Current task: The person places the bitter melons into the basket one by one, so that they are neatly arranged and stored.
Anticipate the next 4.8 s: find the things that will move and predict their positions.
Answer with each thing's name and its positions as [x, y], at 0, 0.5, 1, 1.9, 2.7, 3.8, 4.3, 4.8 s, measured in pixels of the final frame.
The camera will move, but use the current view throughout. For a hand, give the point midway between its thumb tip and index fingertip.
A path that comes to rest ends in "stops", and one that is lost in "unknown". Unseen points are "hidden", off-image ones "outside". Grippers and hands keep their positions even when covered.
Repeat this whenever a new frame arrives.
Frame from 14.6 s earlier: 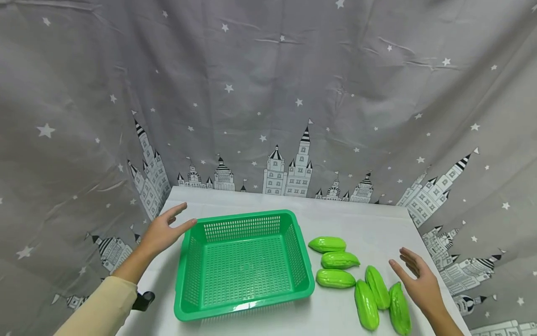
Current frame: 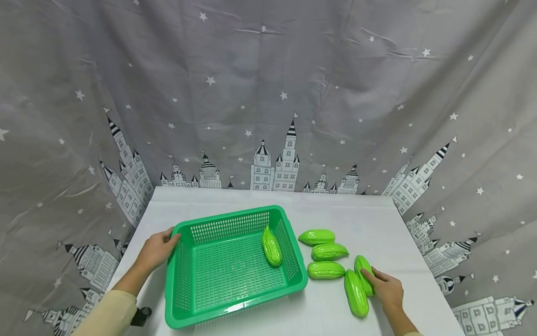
green bitter melon: [364, 275] [374, 255] [363, 233] [295, 213] [246, 228] [251, 251] [254, 252] [256, 250]
right hand: [358, 269] [367, 247] [356, 225] [285, 207] [238, 222] [238, 244] [240, 247] [241, 197]

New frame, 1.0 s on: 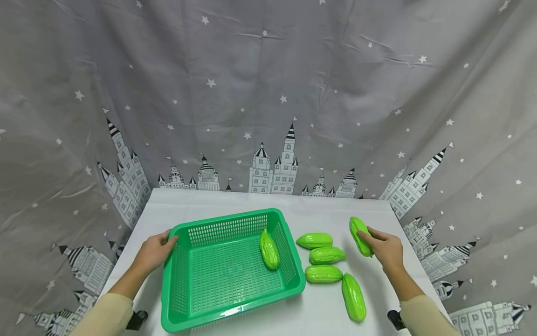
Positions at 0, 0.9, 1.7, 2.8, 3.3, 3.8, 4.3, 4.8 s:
green bitter melon: [362, 236] [293, 215] [245, 230] [249, 253] [251, 254] stops
right hand: [354, 228] [283, 209] [236, 225] [236, 246] [238, 249] [240, 199] [263, 196] [314, 221]

